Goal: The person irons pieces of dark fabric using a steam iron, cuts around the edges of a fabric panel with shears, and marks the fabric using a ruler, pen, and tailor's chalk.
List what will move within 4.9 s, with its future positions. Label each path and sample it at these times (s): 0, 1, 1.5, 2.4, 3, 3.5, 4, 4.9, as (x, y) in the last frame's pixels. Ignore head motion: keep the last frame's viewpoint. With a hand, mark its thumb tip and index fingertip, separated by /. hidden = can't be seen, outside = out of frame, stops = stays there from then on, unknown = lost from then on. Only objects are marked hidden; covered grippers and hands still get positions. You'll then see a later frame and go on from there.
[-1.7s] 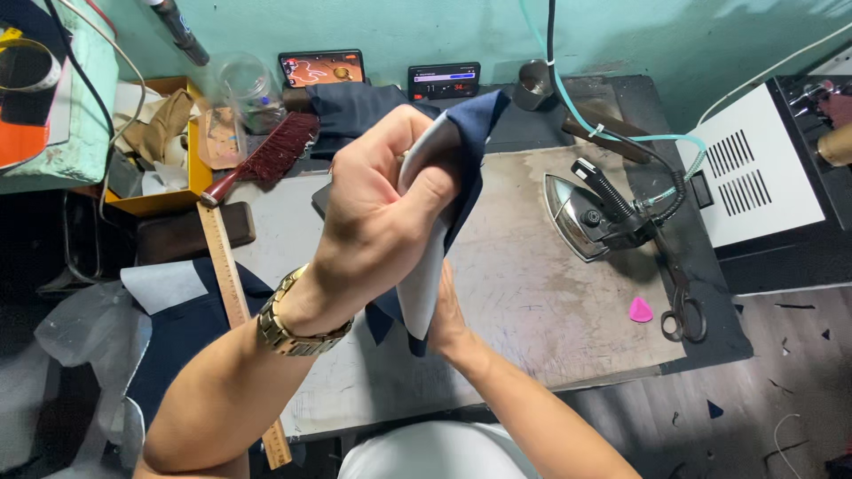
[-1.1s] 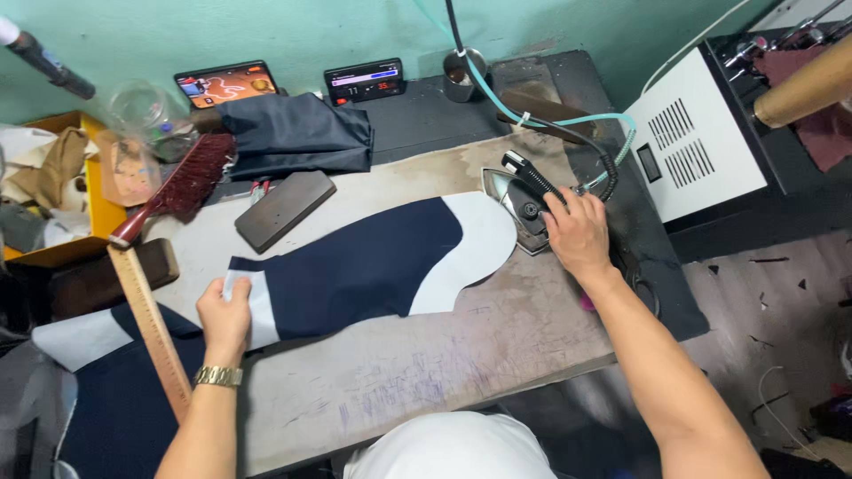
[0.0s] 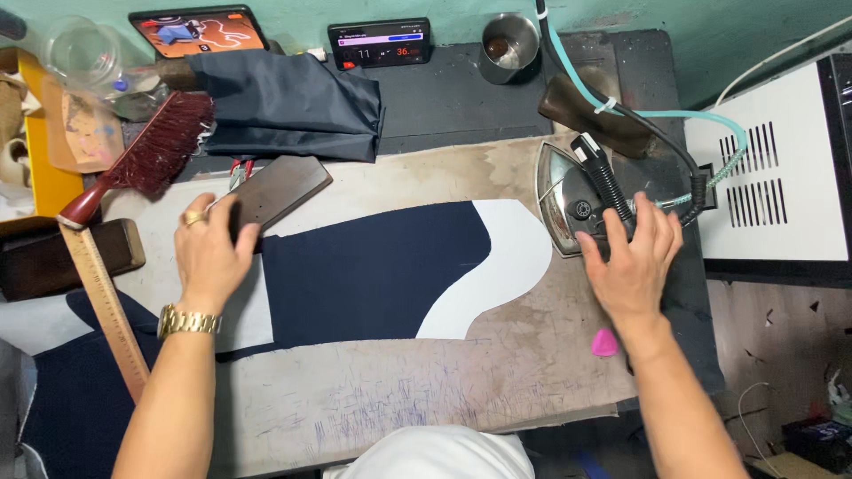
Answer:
navy sleeve panel with white interfacing: (80, 392) (80, 392) (80, 392) (80, 392) (80, 392) (80, 392) (135, 452) (30, 412)
steam iron: (586, 200) (470, 249) (501, 218) (500, 209) (513, 205) (521, 200) stops
rectangular metal weight block: (273, 194) (320, 280) (320, 285) (319, 281) (303, 221) (281, 224) stops
wooden ruler: (113, 326) (113, 326) (113, 326) (113, 326) (113, 326) (99, 350) (76, 342) outside
left hand: (254, 228)/(233, 197) (325, 315)/(303, 289) (326, 307)/(303, 289) (327, 308)/(303, 287) (284, 269)/(259, 241) (127, 437)/(129, 440) (59, 444)/(57, 434) outside
right hand: (579, 231)/(608, 214) (456, 255)/(492, 241) (493, 228)/(530, 208) (490, 218)/(528, 196) (515, 188)/(528, 178) (211, 346)/(226, 321) (184, 360)/(211, 380) (546, 351)/(546, 334)

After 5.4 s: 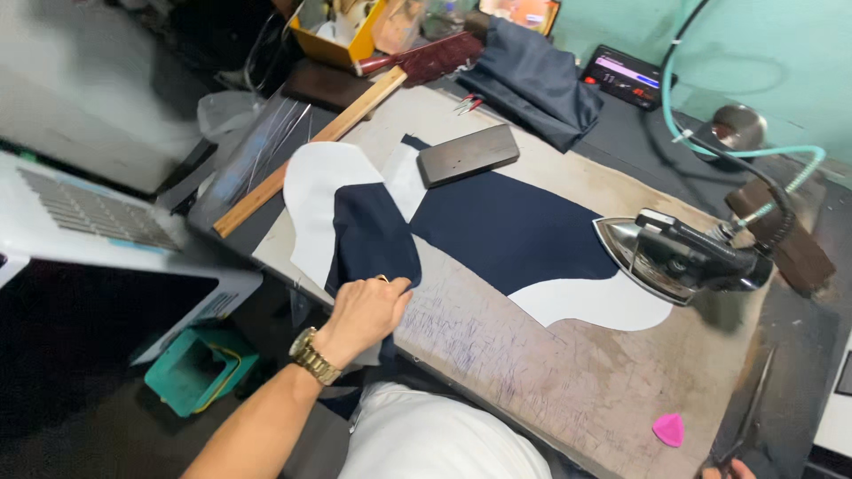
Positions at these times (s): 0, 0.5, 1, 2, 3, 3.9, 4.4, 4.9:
navy sleeve panel with white interfacing: (359, 239) (437, 366) (381, 268) (334, 260) (381, 309) (358, 283) stops
large tailor's shears: (748, 423) (667, 388) (566, 345) (472, 290) (509, 365) (466, 354) (456, 349) (443, 337)
left hand: (407, 295)/(407, 288) (435, 396)/(442, 379) (330, 202)/(322, 222) (385, 339)/(391, 334) (368, 281)/(362, 266) (419, 323)/(419, 327) stops

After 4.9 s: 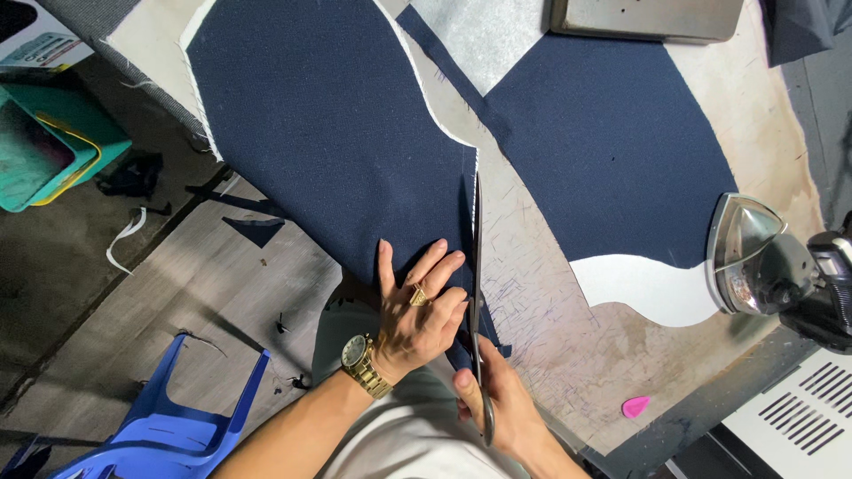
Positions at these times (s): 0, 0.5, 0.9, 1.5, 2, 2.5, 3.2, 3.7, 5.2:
navy sleeve panel with white interfacing: (346, 146) (346, 143) (343, 143) (343, 144) (324, 160) (281, 17) (337, 152) (379, 145) (402, 150)
steam iron: (775, 266) (775, 266) (775, 266) (775, 266) (775, 266) (775, 266) (775, 266) (752, 247) (716, 279)
large tailor's shears: (477, 299) (471, 302) (472, 299) (471, 287) (589, 208) (580, 224) stops
left hand: (464, 298)/(461, 293) (459, 296)/(460, 295) (460, 296)/(460, 292) (456, 298)/(458, 292) (295, 274)/(298, 272) (268, 175)/(262, 137) (438, 242)/(443, 229) (440, 230)/(442, 221) (439, 229)/(439, 222)
right hand: (458, 375)/(455, 361) (446, 365)/(445, 351) (447, 368)/(450, 364) (443, 352)/(448, 344) (565, 291)/(598, 262) (310, 426)/(295, 368) (502, 280)/(509, 266) (805, 254)/(836, 273) (790, 294)/(802, 315)

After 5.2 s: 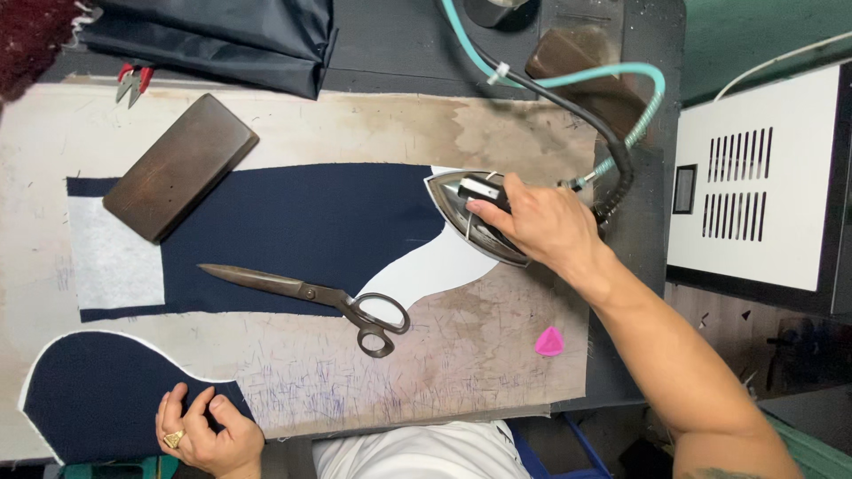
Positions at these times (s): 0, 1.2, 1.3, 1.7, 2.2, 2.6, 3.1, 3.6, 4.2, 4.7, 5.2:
navy sleeve panel with white interfacing: (113, 397) (109, 397) (108, 396) (116, 394) (93, 404) (70, 446) (52, 456) outside outside outside outside
steam iron: (482, 213) (479, 215) (475, 217) (463, 225) (485, 231) (496, 222) stops
large tailor's shears: (319, 295) (319, 295) (319, 295) (319, 295) (319, 295) (314, 289) (335, 394) (318, 381) (329, 361) (325, 368) (331, 373)
left hand: (210, 396)/(212, 389) (211, 395)/(214, 389) (213, 394)/(215, 389) (215, 391)/(217, 386) (210, 393)/(209, 387) (238, 425)/(206, 425) (169, 426)/(174, 419) (152, 451)/(157, 438) outside outside (125, 443)/(122, 432)
right hand: (476, 208)/(521, 201) (466, 215)/(509, 208) (463, 218)/(506, 209) (452, 243)/(496, 225) (436, 281)/(441, 259) (359, 348)/(351, 327) (369, 434)/(396, 417) (348, 418)/(370, 396) (361, 399)/(377, 378) (356, 405)/(369, 379) (360, 411)/(376, 380)

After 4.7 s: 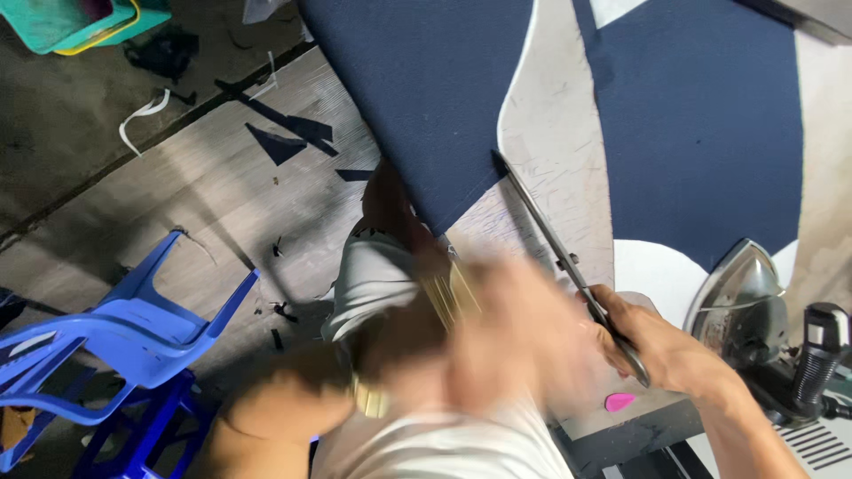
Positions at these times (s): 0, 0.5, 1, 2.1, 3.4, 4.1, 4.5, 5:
navy sleeve panel with white interfacing: (419, 93) (415, 53) (408, 49) (414, 29) outside outside outside outside
large tailor's shears: (568, 263) (557, 267) (541, 274) (497, 268) (463, 244) (454, 224) (472, 195) (484, 192)
left hand: (431, 154)/(456, 148) (441, 110)/(466, 104) (437, 113)/(467, 106) (435, 111)/(466, 105) (473, 157)/(460, 168) (462, 153)/(459, 157) (457, 147)/(456, 153) (457, 145)/(456, 150)
right hand: (579, 329)/(571, 307) (564, 331)/(560, 308) (543, 339)/(537, 325) (472, 325)/(482, 319) (421, 304)/(433, 313) (407, 279)/(414, 293) (424, 250)/(427, 247) (444, 250)/(446, 256)

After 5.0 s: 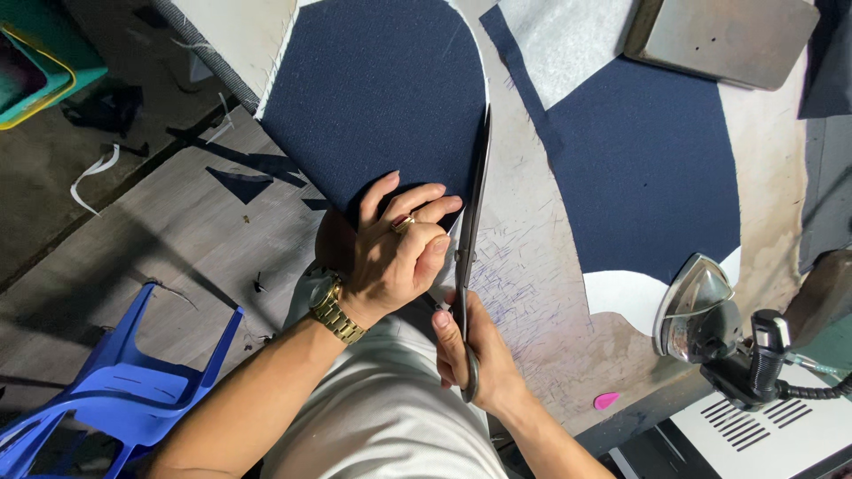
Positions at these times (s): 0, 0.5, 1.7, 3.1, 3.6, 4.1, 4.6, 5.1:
navy sleeve panel with white interfacing: (379, 113) (374, 104) (374, 102) (376, 101) (376, 102) (376, 98) stops
large tailor's shears: (467, 253) (479, 228) (500, 217) (522, 197) (537, 193) (545, 172) (562, 156) (571, 136)
right hand: (438, 315)/(439, 313) (451, 293)/(453, 284) (489, 285)/(489, 276) (529, 270)/(519, 262) (557, 262)/(532, 251) (566, 243)/(546, 234) (597, 229)/(573, 221) (609, 212)/(586, 204)

